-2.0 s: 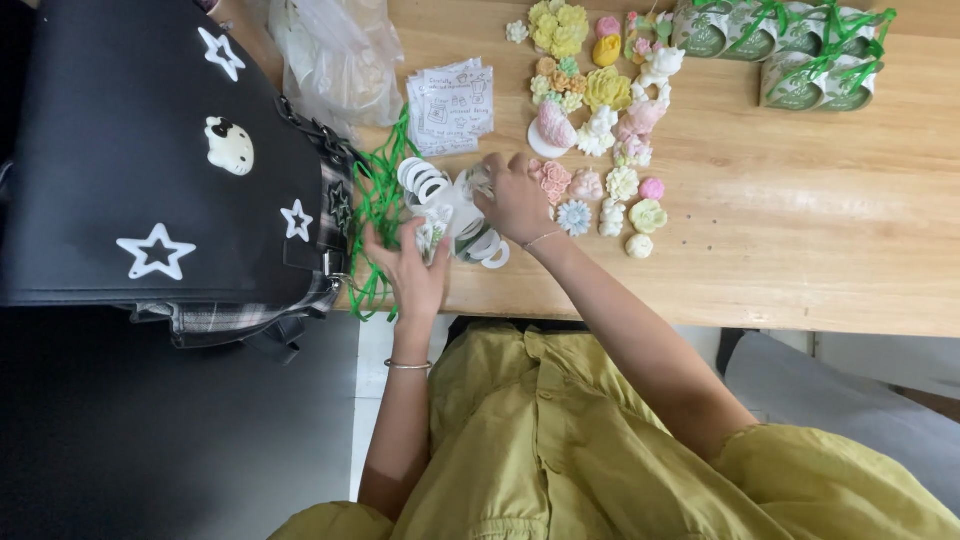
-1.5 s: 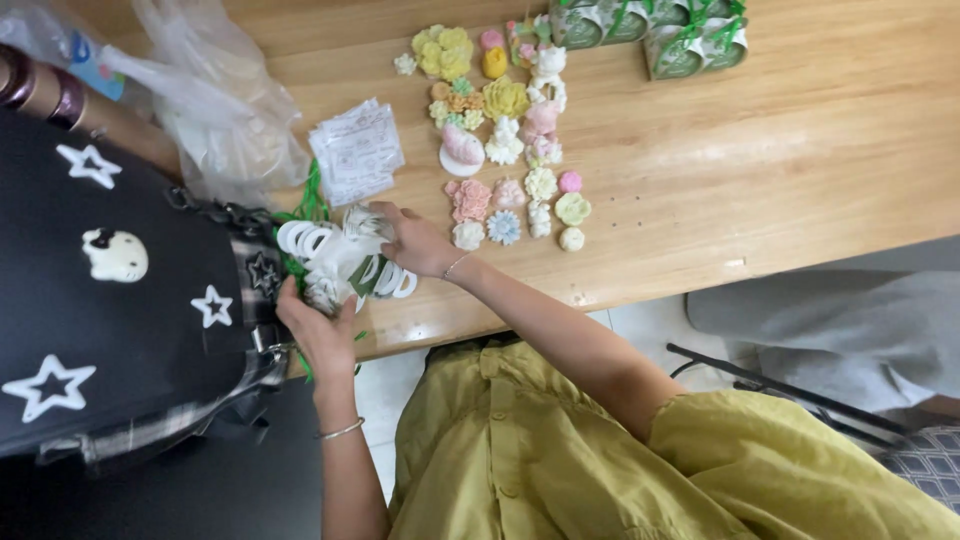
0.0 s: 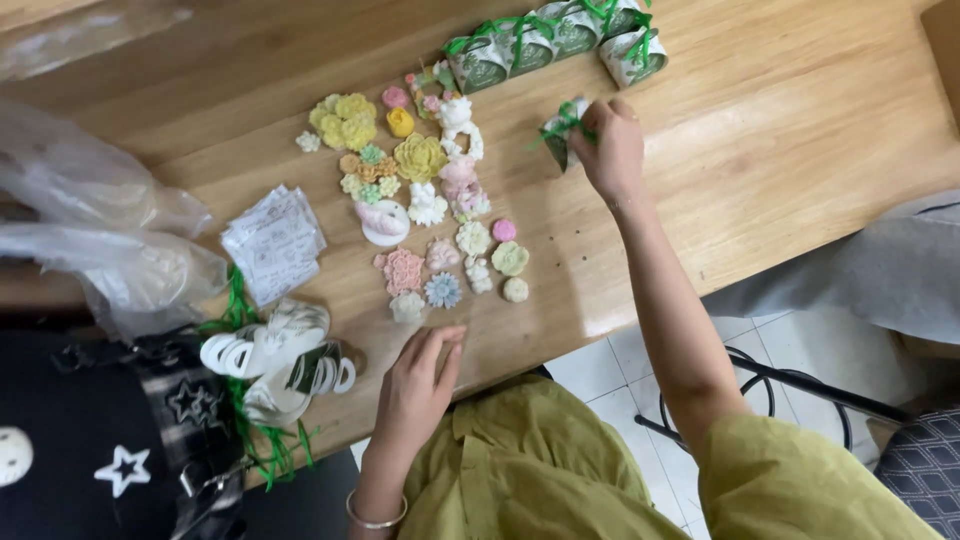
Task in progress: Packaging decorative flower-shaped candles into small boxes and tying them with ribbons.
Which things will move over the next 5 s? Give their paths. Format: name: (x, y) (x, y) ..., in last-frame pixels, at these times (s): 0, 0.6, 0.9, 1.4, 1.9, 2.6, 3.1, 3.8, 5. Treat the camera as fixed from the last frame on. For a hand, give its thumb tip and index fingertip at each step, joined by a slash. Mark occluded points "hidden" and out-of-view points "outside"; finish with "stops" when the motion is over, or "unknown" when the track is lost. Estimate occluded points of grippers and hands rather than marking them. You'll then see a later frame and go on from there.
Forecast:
green and white gift box: (567, 135) (432, 343) (428, 345) (429, 342) (441, 335) (439, 335) (452, 346) (439, 362) (439, 362)
green ribbon: (564, 123) (419, 348) (415, 347) (406, 351) (434, 338) (429, 328) (479, 359) (296, 442) (137, 419)
left hand: (455, 349)/(454, 333) (421, 360)/(410, 355) (395, 367)/(394, 364) (380, 358)/(361, 338) (439, 360)/(430, 332) (448, 361)/(426, 331) (469, 381)/(402, 331) (290, 514)/(315, 481) outside
right hand: (576, 135)/(588, 127) (436, 352)/(432, 336) (437, 352)/(432, 334) (427, 330)/(428, 322) (441, 354)/(444, 351) (441, 333)/(447, 323) (520, 292)/(518, 296) (272, 404)/(255, 374) (142, 344)/(137, 339)

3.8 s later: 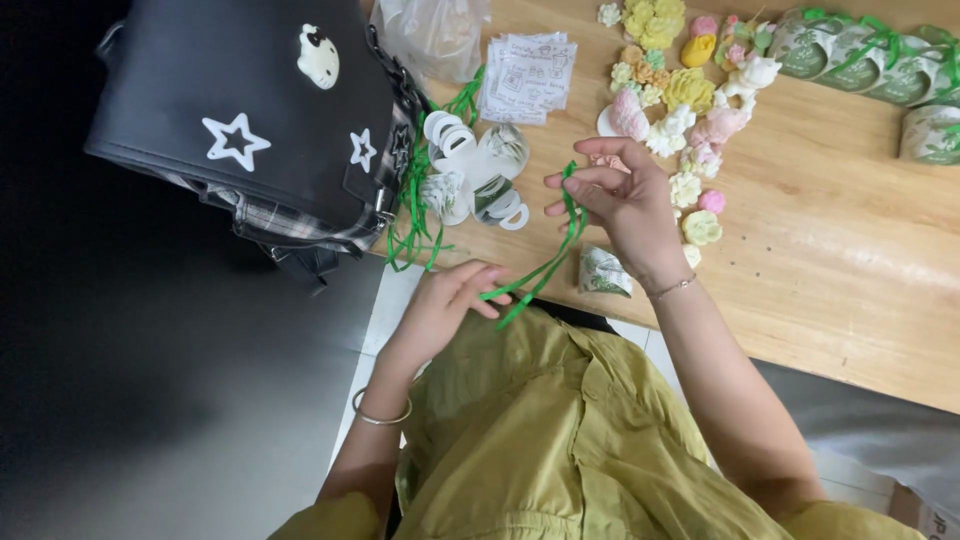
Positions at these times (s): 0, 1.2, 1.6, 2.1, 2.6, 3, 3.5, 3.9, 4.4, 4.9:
green ribbon: (570, 225) (418, 125) (418, 146) hidden hidden hidden hidden hidden hidden hidden
left hand: (494, 277)/(511, 273) (382, 268)/(384, 251) (433, 260)/(395, 231) (486, 273)/(463, 241) (592, 294)/(613, 242) (606, 291)/(629, 239) (589, 285)/(593, 240) (610, 267)/(604, 239) (614, 266)/(610, 241) (599, 263)/(584, 247)
right hand: (575, 184)/(580, 153) (445, 77)/(439, 72) (424, 73)/(428, 76) (635, 133)/(643, 120) (589, 274)/(619, 246) (620, 257)/(628, 251) (678, 268)/(677, 262) (641, 254)/(649, 246) (625, 255)/(636, 255) (637, 263)/(638, 247)

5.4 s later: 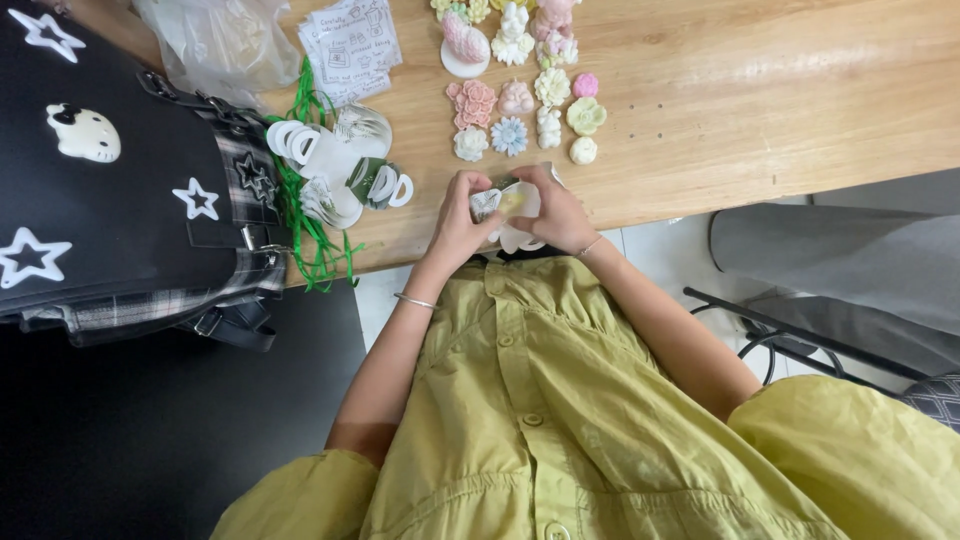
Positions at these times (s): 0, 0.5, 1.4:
wrapped yellow flower candle: (513, 199) (513, 199) (541, 168)
left hand: (502, 212)/(483, 183) (480, 227)/(489, 195) (498, 199)/(479, 176)
right hand: (510, 224)/(515, 170) (503, 228)/(521, 160) (536, 187)/(548, 151)

